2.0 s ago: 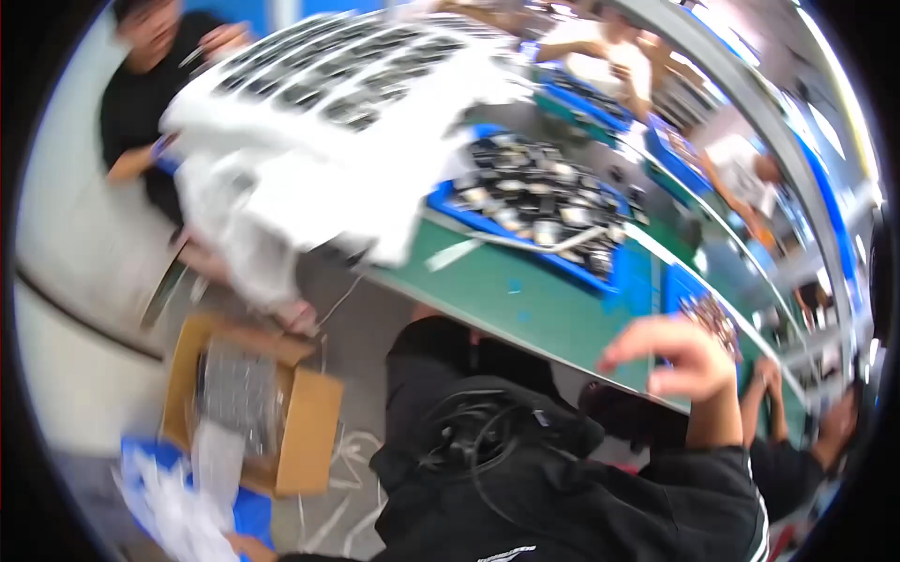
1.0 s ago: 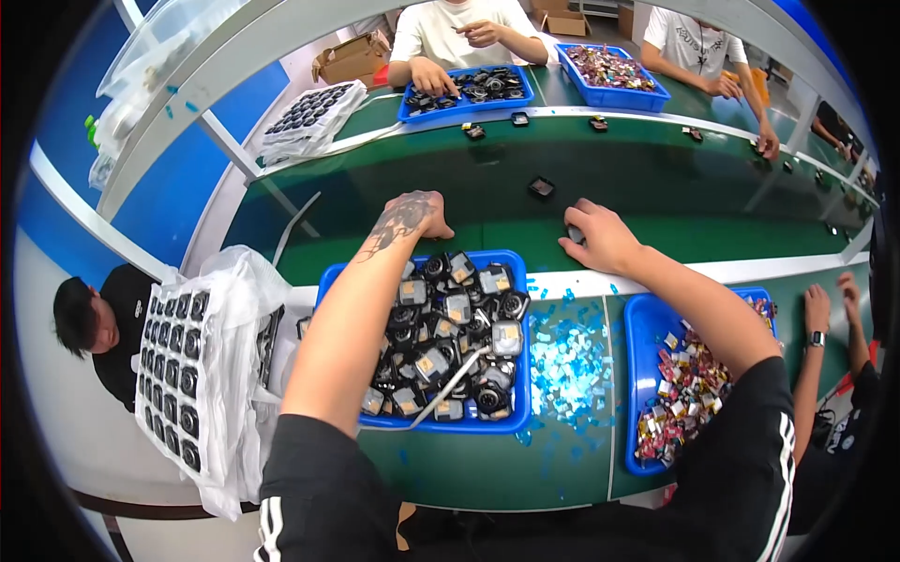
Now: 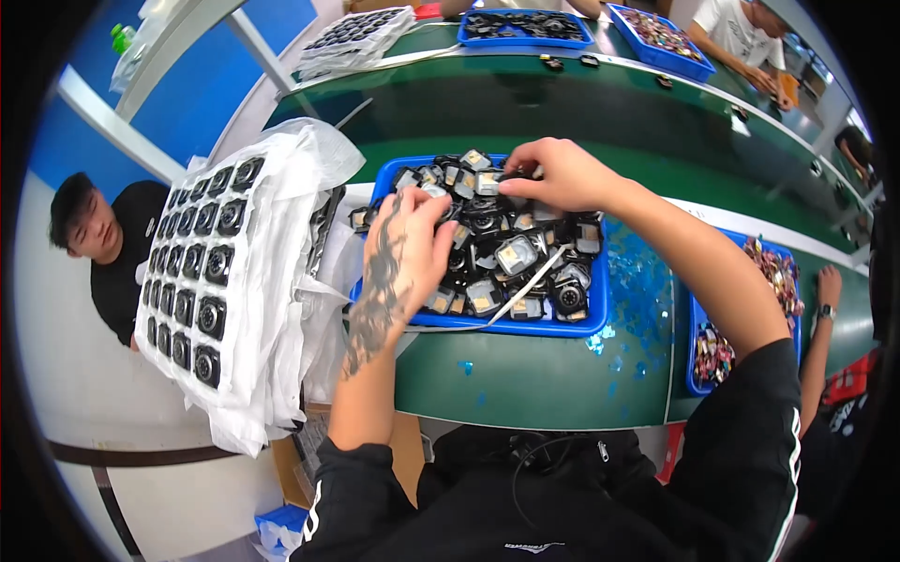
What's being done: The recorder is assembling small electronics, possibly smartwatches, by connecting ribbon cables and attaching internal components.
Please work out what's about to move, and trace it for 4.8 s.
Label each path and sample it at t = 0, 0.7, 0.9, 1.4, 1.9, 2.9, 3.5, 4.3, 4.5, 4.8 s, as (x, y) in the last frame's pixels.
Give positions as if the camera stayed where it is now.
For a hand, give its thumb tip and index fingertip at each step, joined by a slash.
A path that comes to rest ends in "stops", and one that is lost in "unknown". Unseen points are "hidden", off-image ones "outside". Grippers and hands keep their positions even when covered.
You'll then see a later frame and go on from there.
white plastic strip: (481, 326) (509, 292) (465, 353) (482, 398) stops
black watch case: hidden hidden hidden hidden (609, 245) (590, 275) (615, 318) (602, 238) (626, 257) (635, 265)
red circuit board with battery: hidden hidden hidden hidden (671, 316) hidden (644, 321) (663, 307) (644, 310) (644, 301)
left hand: (459, 227)/(454, 211) (512, 304)/(505, 302) (464, 367)/(461, 358) (542, 319)/(547, 292) (609, 255)/(612, 237) (604, 308)/(607, 298) (618, 317)/(637, 313) (606, 261)/(608, 209) (615, 280)/(617, 225) (623, 293)/(633, 244)
right hand: (508, 192)/(517, 174) (731, 261)/(729, 240) (743, 298)/(743, 283) (737, 285)/(741, 285) (686, 320)/(688, 308) (629, 302)/(636, 303) (650, 296)/(646, 312) (683, 295)/(679, 279) (648, 296)/(641, 274) (644, 281)/(650, 269)

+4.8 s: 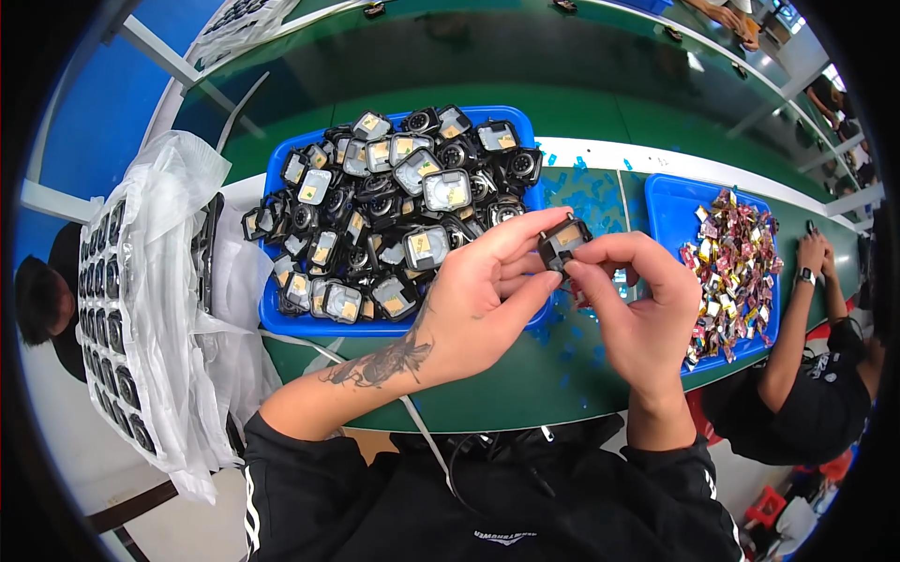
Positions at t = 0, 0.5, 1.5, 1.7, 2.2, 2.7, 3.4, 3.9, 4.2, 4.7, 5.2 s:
black watch case: (564, 242) (566, 246) (546, 223) (556, 240) (544, 294) (546, 285) (546, 281) (578, 108) (592, 103) stops
red circuit board with battery: (577, 292) (574, 305) (567, 271) (566, 288) (557, 308) (546, 306) (543, 299) (569, 110) (586, 101) stops
black watch case: hidden hidden hidden hidden hidden hidden hidden hidden (420, 240) (494, 208) (559, 252)
left hand: (549, 280)/(560, 213) (546, 290)/(560, 219) (540, 261)/(525, 176) (532, 285)/(560, 230) (544, 324)/(552, 312) (540, 316)/(557, 270) (544, 312)/(551, 241) (429, 265)/(423, 240) (445, 244)/(438, 224) (503, 206)/(497, 172) (582, 333)/(590, 277)
right hand: (576, 264)/(583, 250) (569, 269)/(573, 258) (586, 297)/(594, 267) (583, 295)/(589, 270) (579, 307)/(585, 301) (561, 301)/(586, 269) (560, 305)/(574, 260) (585, 117)/(595, 104) (619, 100)/(627, 86) (686, 266)/(701, 248) (630, 308)/(619, 297)

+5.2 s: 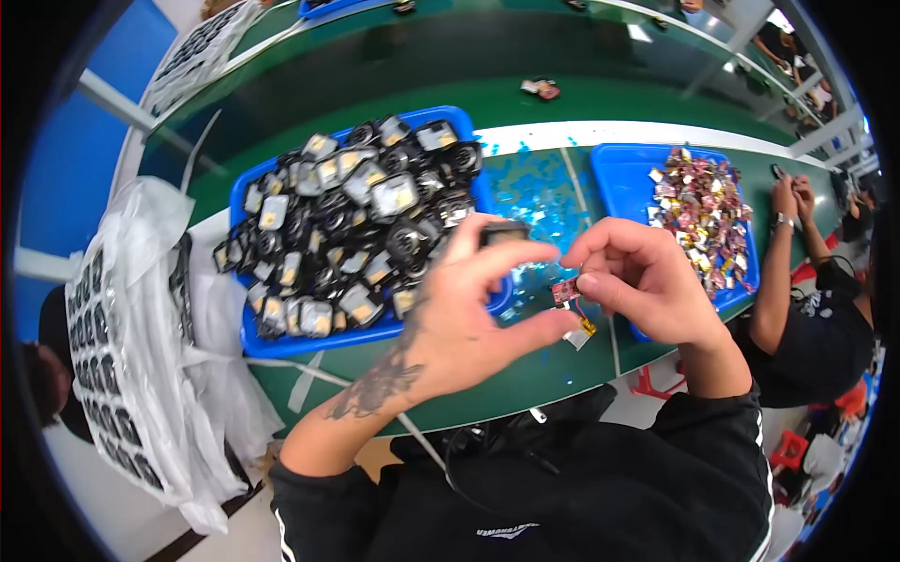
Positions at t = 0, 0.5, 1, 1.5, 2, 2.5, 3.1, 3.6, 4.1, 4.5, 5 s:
black watch case: (503, 236) (409, 295) (427, 286) (451, 275) (521, 297) (531, 259) (528, 263) (532, 271) (516, 266) (492, 256) (490, 287)
red circuit board with battery: (570, 298) (456, 319) (478, 305) (507, 284) (571, 301) (534, 289) hidden hidden (534, 302) (522, 282) (505, 306)
left hand: (541, 311)/(539, 255) (500, 328)/(493, 296) (534, 262)/(517, 254) (504, 301)/(498, 292) (552, 314)/(557, 296) (511, 297)/(509, 218) (512, 308)/(522, 238) (512, 312)/(529, 248) (510, 294)/(508, 228) (494, 289)/(506, 237) (508, 319)/(515, 299)
right hand: (585, 278)/(573, 270) (516, 304)/(518, 293) (539, 265)/(541, 250) (533, 301)/(544, 296) (558, 305)/(549, 282) (541, 280)/(540, 267) (534, 284)/(537, 277) (536, 293)/(544, 285) (528, 280)/(551, 244) (547, 293)/(551, 271) (536, 318)/(540, 300)

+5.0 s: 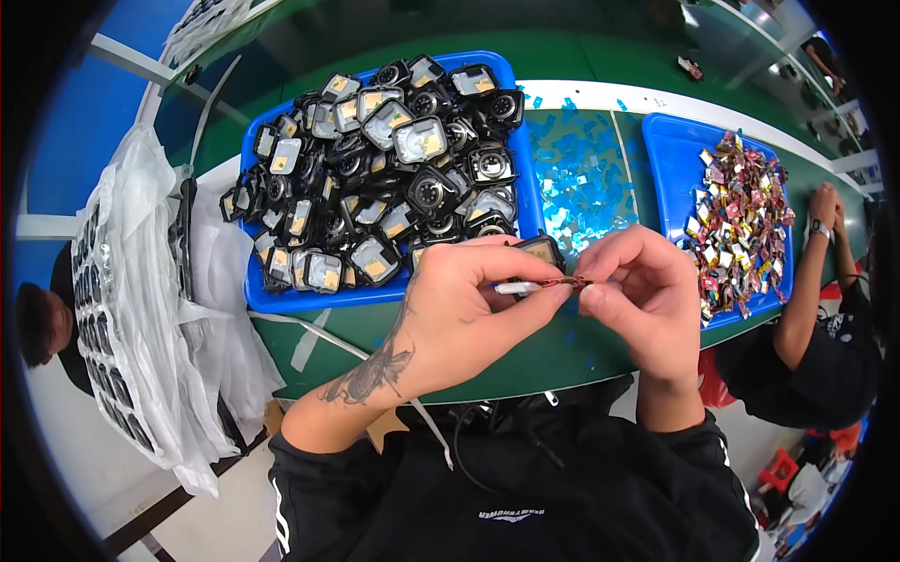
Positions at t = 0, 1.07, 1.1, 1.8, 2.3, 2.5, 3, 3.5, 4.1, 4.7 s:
black watch case: (537, 257) (543, 263) (540, 262) (566, 47) (638, 31) stops
red circuit board with battery: (554, 284) (535, 286) (533, 285) (556, 44) (633, 25) stops
black watch case: hidden hidden hidden hidden hidden hidden (431, 219) (490, 212) (568, 195) (545, 197)
red circuit board with battery: hidden hidden hidden hidden hidden hidden hidden (738, 192) (643, 251) (585, 240)
left hand: (547, 295)/(557, 274) (553, 295)/(544, 204) (552, 295)/(539, 201) unknown
right hand: (580, 300)/(588, 280) (566, 272)/(576, 224) (565, 269)/(574, 222) (570, 55)/(584, 39) (424, 164)/(420, 128) (433, 169)/(429, 144) (701, 193)/(703, 182) (745, 182)/(751, 182) (663, 224)/(671, 213) (595, 225)/(607, 220)

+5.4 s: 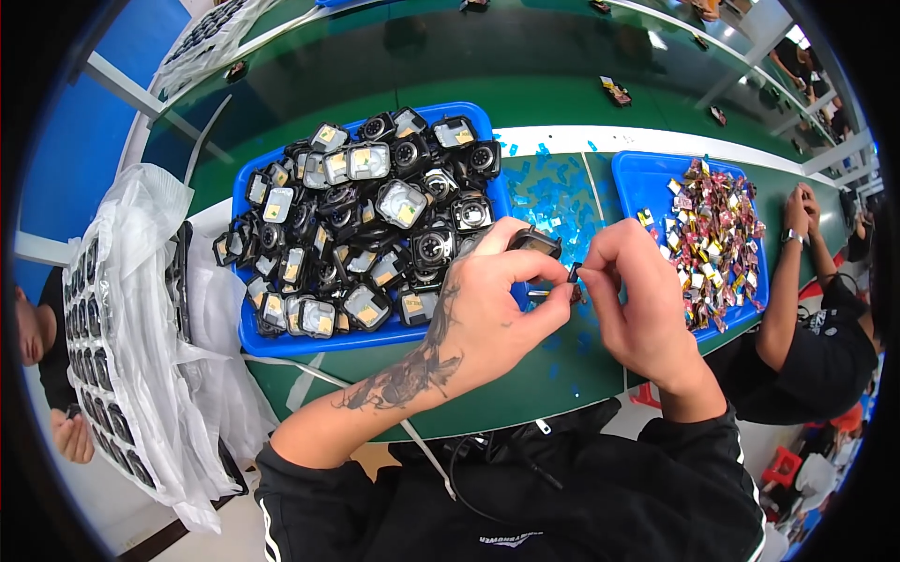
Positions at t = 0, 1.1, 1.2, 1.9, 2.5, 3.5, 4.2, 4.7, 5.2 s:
black watch case: (536, 246) (571, 224) (572, 223) (580, 230) (569, 236) (537, 275) (518, 294) (519, 274) (517, 281)
red circuit board with battery: (562, 288) (566, 287) (566, 279) (573, 298) (556, 293) (561, 316) (539, 313) (532, 299) (523, 302)
left hand: (558, 295)/(557, 278) (543, 269)/(549, 199) (545, 269)/(552, 199) (544, 276)/(552, 213) (523, 248)/(534, 197) (519, 324)/(548, 285) (519, 324)/(535, 303) (517, 313)/(538, 265) (512, 309)/(531, 263)
right hand: (586, 273)/(593, 265) (565, 264)/(570, 247) (566, 264)/(570, 248) (563, 263)/(568, 256) (557, 282)/(603, 255) (568, 317)/(577, 294) (556, 317)/(570, 299) (545, 303)/(579, 292) (533, 298)/(559, 255)

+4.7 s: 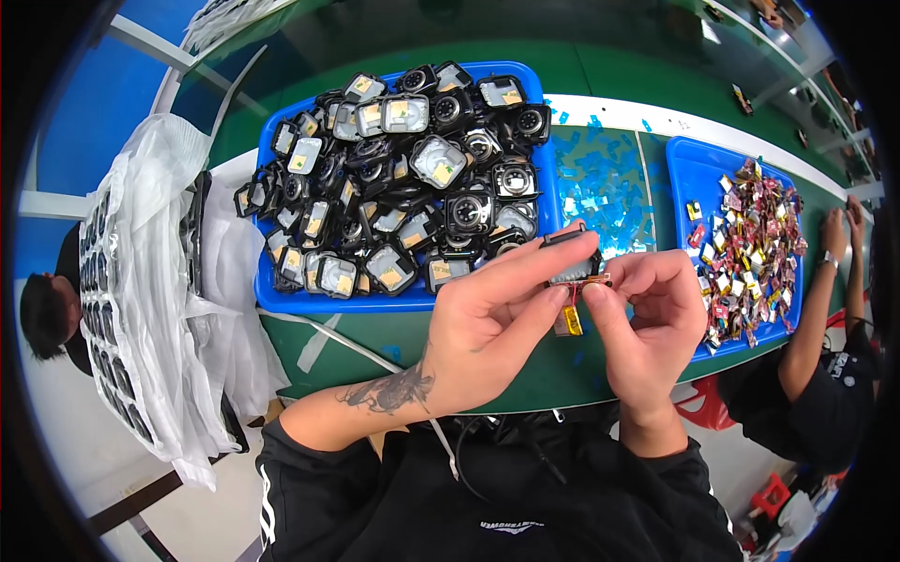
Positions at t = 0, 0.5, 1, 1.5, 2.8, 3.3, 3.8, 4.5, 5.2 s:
black watch case: (571, 257) (564, 263) (582, 200) (648, 49) stops
red circuit board with battery: (578, 287) (565, 287) (586, 226) (635, 48) stops
black watch case: hidden hidden hidden (441, 156) (621, 241) (583, 213) (572, 239) (556, 288) (570, 228)
red circuit board with battery: hidden hidden hidden hidden (682, 271) (640, 278) (626, 303) (616, 297) (579, 317)
left hand: (554, 296)/(583, 246) (548, 290)/(575, 242) (495, 227)/(495, 159) (434, 187)/(461, 155) (651, 282)/(642, 288) (611, 286)/(626, 258) (597, 307)/(608, 293) (570, 292)/(606, 278) (561, 257)/(572, 189)
right hand: (585, 289)/(623, 283) (572, 281)/(606, 238) (611, 211)/(620, 151) (610, 56)/(622, 45) (676, 284)/(697, 269) (640, 289)/(665, 272) (640, 277)/(628, 291) (601, 314)/(616, 292) (596, 279)/(592, 256)

